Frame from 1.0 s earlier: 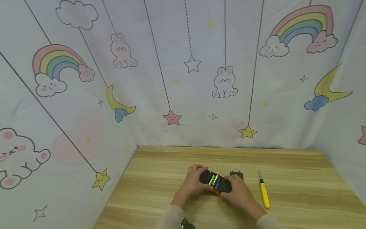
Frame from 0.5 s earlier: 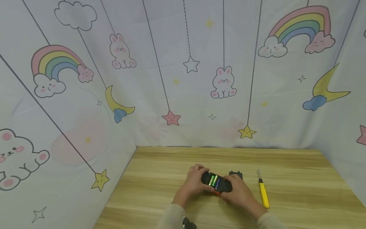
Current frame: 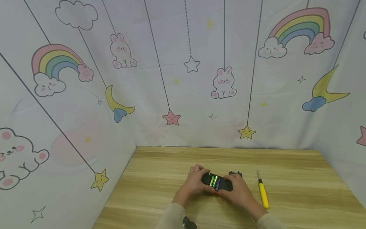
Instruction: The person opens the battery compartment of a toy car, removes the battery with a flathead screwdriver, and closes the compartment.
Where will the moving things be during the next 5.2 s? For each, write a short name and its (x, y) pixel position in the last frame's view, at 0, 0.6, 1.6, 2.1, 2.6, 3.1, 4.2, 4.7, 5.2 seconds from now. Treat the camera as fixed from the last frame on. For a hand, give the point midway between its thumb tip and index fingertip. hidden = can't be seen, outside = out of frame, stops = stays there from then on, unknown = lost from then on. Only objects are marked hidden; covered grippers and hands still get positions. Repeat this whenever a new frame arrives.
dark blue battery: (218, 184) (218, 182) (218, 182) hidden hidden hidden (242, 178) (245, 183) (245, 187)
right hand: (217, 183) (215, 180) (214, 181) (213, 180) (213, 179) (218, 177) (236, 175) (239, 181) (238, 187)

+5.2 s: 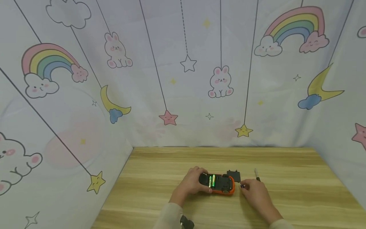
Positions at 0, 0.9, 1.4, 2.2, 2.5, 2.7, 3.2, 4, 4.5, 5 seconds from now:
right hand: (236, 185) (238, 185) (233, 178) (218, 176) (216, 176) (213, 177) (210, 176) (210, 179) (209, 178) (211, 175)

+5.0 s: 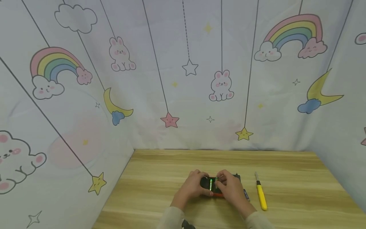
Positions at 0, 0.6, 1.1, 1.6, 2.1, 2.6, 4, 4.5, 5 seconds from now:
green battery: (216, 182) (220, 181) (222, 181) (227, 180) (231, 180) (236, 181) (246, 186) stops
right hand: (212, 178) (216, 177) (218, 176) (222, 176) (226, 176) (230, 176) (242, 183) (242, 185) (242, 186)

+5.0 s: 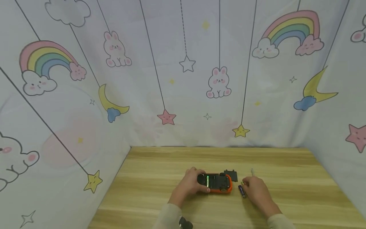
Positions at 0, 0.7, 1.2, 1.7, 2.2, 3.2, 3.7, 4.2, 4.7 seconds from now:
orange toy car with black underside: (214, 183) (214, 182) (214, 183) (213, 182) (213, 183) (210, 181) (207, 180) stops
right hand: (238, 182) (239, 179) (232, 173) (220, 172) (213, 174) (205, 176) stops

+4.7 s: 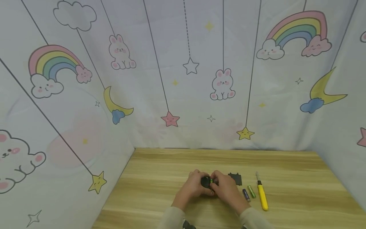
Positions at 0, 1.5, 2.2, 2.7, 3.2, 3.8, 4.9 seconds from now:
orange toy car with black underside: (210, 183) (216, 185) stops
green battery: (212, 181) (221, 180) (230, 180) (235, 183) (239, 186) (240, 190) (238, 195)
right hand: (207, 180) (216, 176) (224, 176) (230, 179) (234, 183) (234, 189) (234, 194)

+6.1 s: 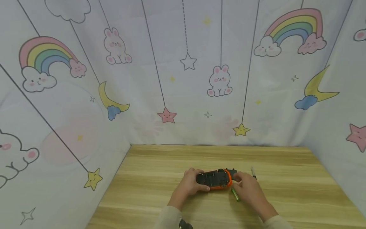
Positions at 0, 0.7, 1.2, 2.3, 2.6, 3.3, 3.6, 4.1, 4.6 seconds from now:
left hand: (203, 178) (204, 178) (204, 178) (205, 175) (205, 174) (204, 172) (201, 171) (200, 170) (205, 171)
right hand: (229, 179) (223, 174) (225, 177) (224, 178) (224, 178) (224, 180) (224, 180) (221, 182) (221, 183)

